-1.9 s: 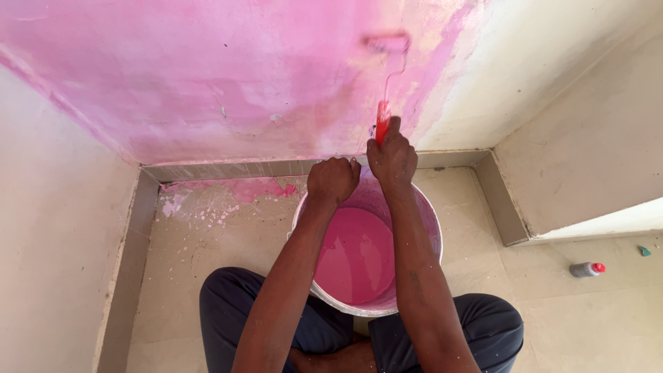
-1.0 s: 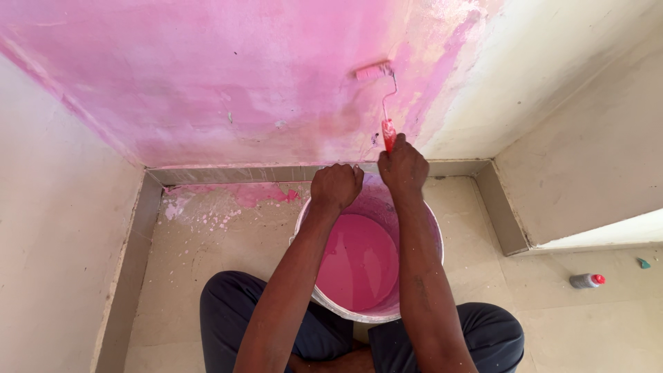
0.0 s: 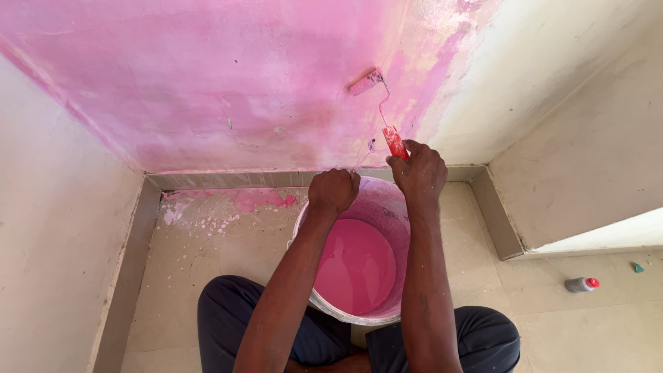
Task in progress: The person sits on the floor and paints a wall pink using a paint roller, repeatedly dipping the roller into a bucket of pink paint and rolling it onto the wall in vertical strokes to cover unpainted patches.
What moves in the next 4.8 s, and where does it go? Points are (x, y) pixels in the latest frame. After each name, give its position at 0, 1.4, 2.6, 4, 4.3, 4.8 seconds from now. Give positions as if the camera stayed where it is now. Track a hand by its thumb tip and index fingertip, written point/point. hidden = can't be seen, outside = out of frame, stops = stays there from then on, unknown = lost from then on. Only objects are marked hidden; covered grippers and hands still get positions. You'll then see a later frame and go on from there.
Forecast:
small paint roller with red handle: (388, 127) (370, 143) (374, 141) (374, 120) (372, 143) (386, 114)
right hand: (391, 160)/(406, 147) (365, 165)/(377, 173) (366, 165)/(380, 167) (366, 146)/(379, 152) (366, 171)/(380, 175) (378, 139)/(393, 146)

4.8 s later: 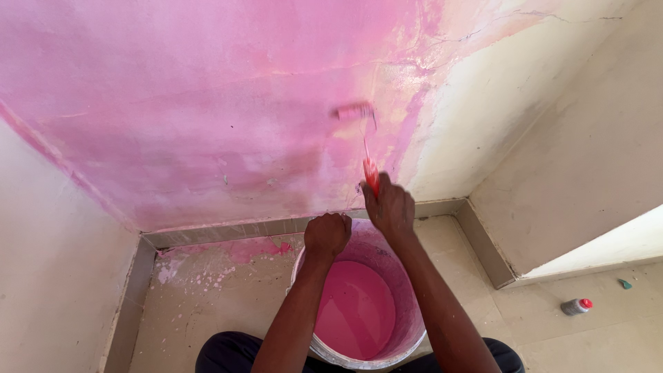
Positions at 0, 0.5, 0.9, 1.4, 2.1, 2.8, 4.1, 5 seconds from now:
small paint roller with red handle: (369, 160) (377, 196) (380, 162) (374, 192) (392, 149) (391, 143) (406, 132) (404, 152)
right hand: (364, 182)/(378, 187) (375, 212)/(390, 220) (376, 184)/(390, 195) (370, 211)/(381, 218) (384, 170)/(396, 183) (384, 163)/(398, 175) (398, 152)/(410, 165) (397, 171)/(411, 181)

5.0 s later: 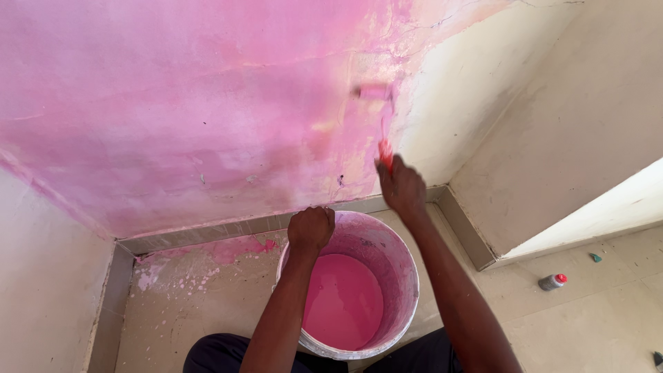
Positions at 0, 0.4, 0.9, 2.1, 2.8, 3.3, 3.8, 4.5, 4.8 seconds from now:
small paint roller with red handle: (384, 142) (383, 147) (399, 111) hidden hidden (333, 261) (344, 282) (401, 274) (400, 271)
right hand: (378, 161)/(392, 171) (378, 167)/(390, 178) (390, 132)/(404, 144) (355, 275)/(351, 267) (370, 295)/(373, 290) (343, 280)/(340, 272) (349, 291)/(352, 281) (419, 294)/(412, 269) (417, 290)/(412, 270)

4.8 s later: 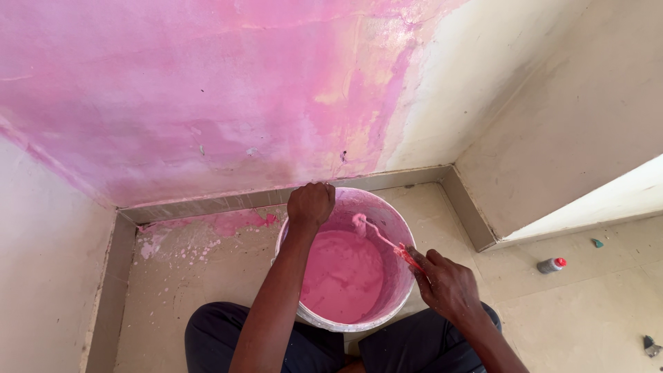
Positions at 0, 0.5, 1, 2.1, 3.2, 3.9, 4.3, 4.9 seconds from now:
small paint roller with red handle: (399, 249) (398, 246) (401, 243) (402, 76) (359, 150) (347, 133) (349, 144) (367, 133)
right hand: (415, 268)/(411, 248) (415, 268)/(411, 247) (416, 265)/(412, 240) (398, 103)/(399, 92) (355, 170)/(357, 174) (343, 154)/(347, 156) (350, 161)/(349, 166) (364, 148)/(365, 159)

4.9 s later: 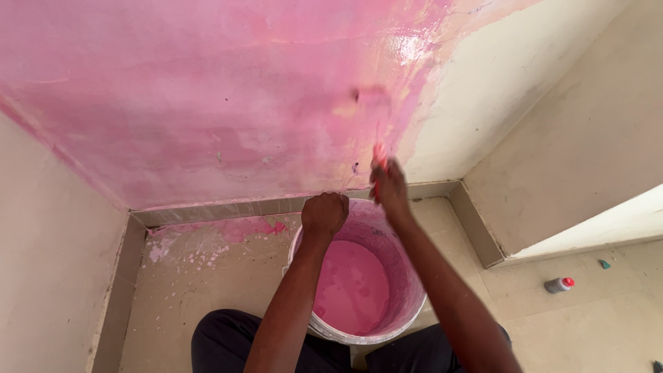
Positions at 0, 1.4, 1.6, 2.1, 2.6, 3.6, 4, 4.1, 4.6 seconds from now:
small paint roller with red handle: (378, 146) (407, 161) (416, 138) (493, 7) (414, 166) (417, 143) (424, 119) (434, 96) (418, 143)
right hand: (374, 160)/(375, 172) (403, 171)/(404, 183) (413, 153)/(411, 160) (485, 21)/(477, 35) (408, 175)/(408, 186) (411, 152)/(407, 158) (416, 135)/(414, 142) (425, 113)/(423, 123) (409, 153)/(406, 161)

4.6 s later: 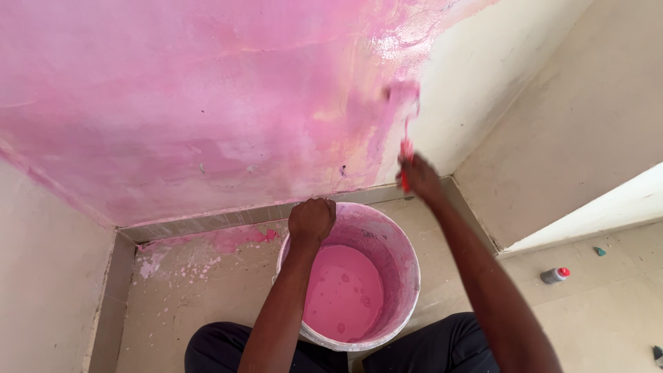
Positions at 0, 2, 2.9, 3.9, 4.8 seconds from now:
small paint roller with red handle: (406, 141) hidden (406, 174) (381, 217) (413, 89)
left hand: (328, 199)/(322, 217) (328, 197)/(322, 215) (323, 199)/(316, 216) (315, 203)/(306, 221) (319, 199)/(311, 216)

